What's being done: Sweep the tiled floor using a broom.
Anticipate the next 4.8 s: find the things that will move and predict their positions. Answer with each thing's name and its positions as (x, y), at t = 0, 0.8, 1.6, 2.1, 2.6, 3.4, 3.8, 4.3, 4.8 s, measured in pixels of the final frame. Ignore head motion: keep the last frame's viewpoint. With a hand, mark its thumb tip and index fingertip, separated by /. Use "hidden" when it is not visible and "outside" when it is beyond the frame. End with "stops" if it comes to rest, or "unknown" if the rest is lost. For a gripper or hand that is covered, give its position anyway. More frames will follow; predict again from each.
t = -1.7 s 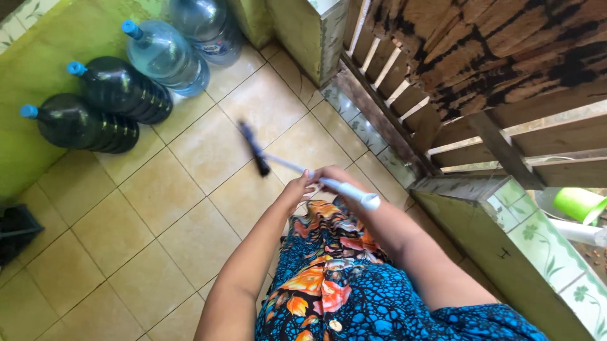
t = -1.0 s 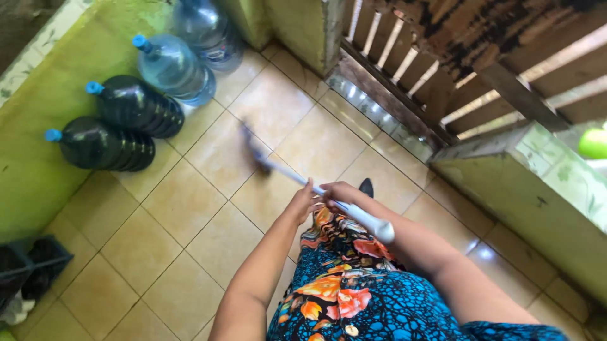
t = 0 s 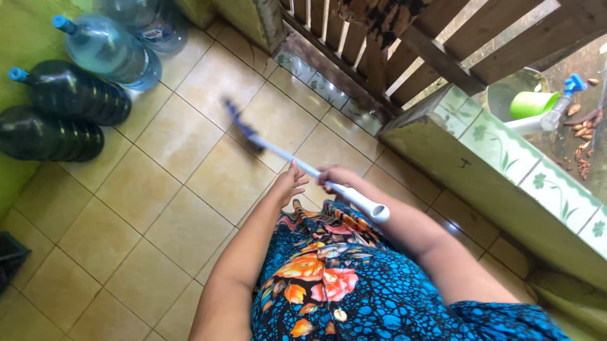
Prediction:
broom with white handle and black bristles: (292, 160) (322, 184) (344, 198) (334, 263) (374, 188) (377, 175) (317, 255) (391, 219) (388, 248)
left hand: (293, 161)/(300, 168) (330, 189)/(337, 191) (304, 232)/(314, 228) (316, 238)/(327, 238) (343, 236)/(344, 228) (328, 248)/(330, 236) (383, 297)/(385, 284) (457, 237)/(470, 221) (442, 330)/(450, 325)
right hand: (318, 183)/(311, 175) (345, 211)/(339, 205) (349, 225)/(350, 222) (369, 265)/(359, 261) (378, 217)/(382, 210) (381, 190)/(384, 193) (358, 265)/(350, 257) (394, 220)/(389, 215) (393, 250)/(388, 242)

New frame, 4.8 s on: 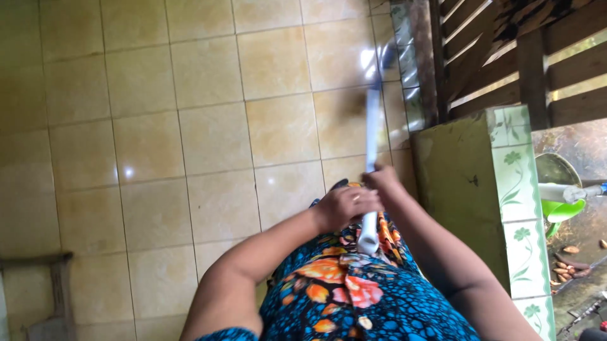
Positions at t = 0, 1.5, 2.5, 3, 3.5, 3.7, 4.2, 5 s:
broom with white handle and black bristles: (372, 147) (394, 172) (365, 106) (253, 87) (394, 10) outside outside outside
left hand: (367, 212)/(380, 206) (422, 244)/(439, 235) (314, 134)/(317, 131) (271, 88)/(281, 95) (349, 28)/(357, 43) (326, 13)/(336, 31) outside outside
right hand: (363, 174)/(364, 169) (381, 202)/(380, 193) (342, 121)/(346, 120) (278, 100)/(276, 102) (395, 22)/(391, 26) (360, 23)/(361, 25) outside outside

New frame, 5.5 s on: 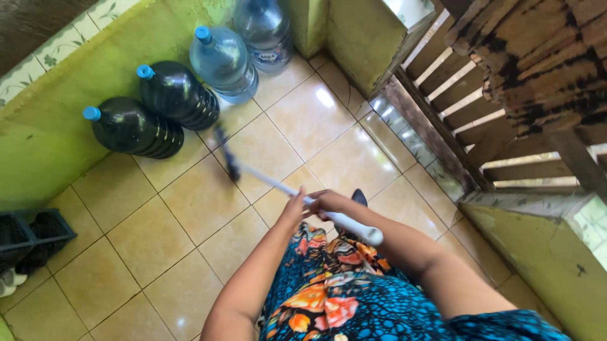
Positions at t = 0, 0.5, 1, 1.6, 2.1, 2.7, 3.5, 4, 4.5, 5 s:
broom with white handle and black bristles: (282, 187) (334, 104) (379, 123) (358, 161) (385, 171) (337, 201) (490, 212) (391, 235) (509, 228) outside
left hand: (301, 188)/(306, 190) (336, 139)/(339, 144) (386, 138)/(390, 143) (358, 172)/(369, 184) (363, 182)/(375, 186) (341, 204)/(351, 212) (446, 226)/(444, 228) (408, 233)/(409, 235) (437, 282)/(434, 275) (432, 334)/(436, 329)
right hand: (312, 210)/(301, 202) (345, 116)/(344, 119) (392, 137)/(391, 140) (358, 179)/(355, 177) (403, 183)/(400, 187) (366, 230)/(362, 218) (486, 238)/(487, 236) (429, 247)/(412, 239) (505, 249)/(506, 249) outside

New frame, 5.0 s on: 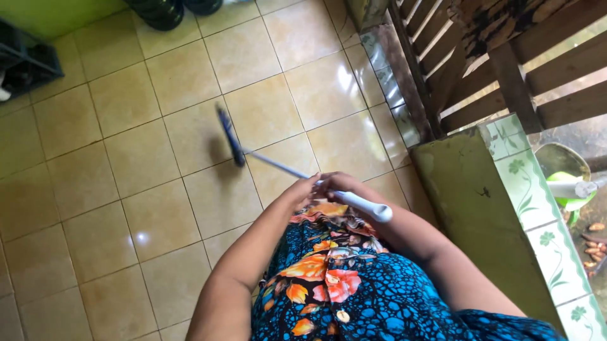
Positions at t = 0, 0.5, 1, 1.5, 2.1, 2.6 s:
broom with white handle and black bristles: (289, 170) (452, 174) (377, 196) (460, 191) (361, 201) (353, 221)
left hand: (318, 174)/(326, 181) (392, 188)/(393, 190) (395, 200)/(397, 204) (372, 220)/(373, 218) (324, 238)/(325, 224) outside
right hand: (325, 189)/(316, 184) (476, 185)/(469, 193) (411, 213)/(400, 207) (494, 215)/(495, 212) (368, 226)/(366, 210) (355, 246)/(355, 236)

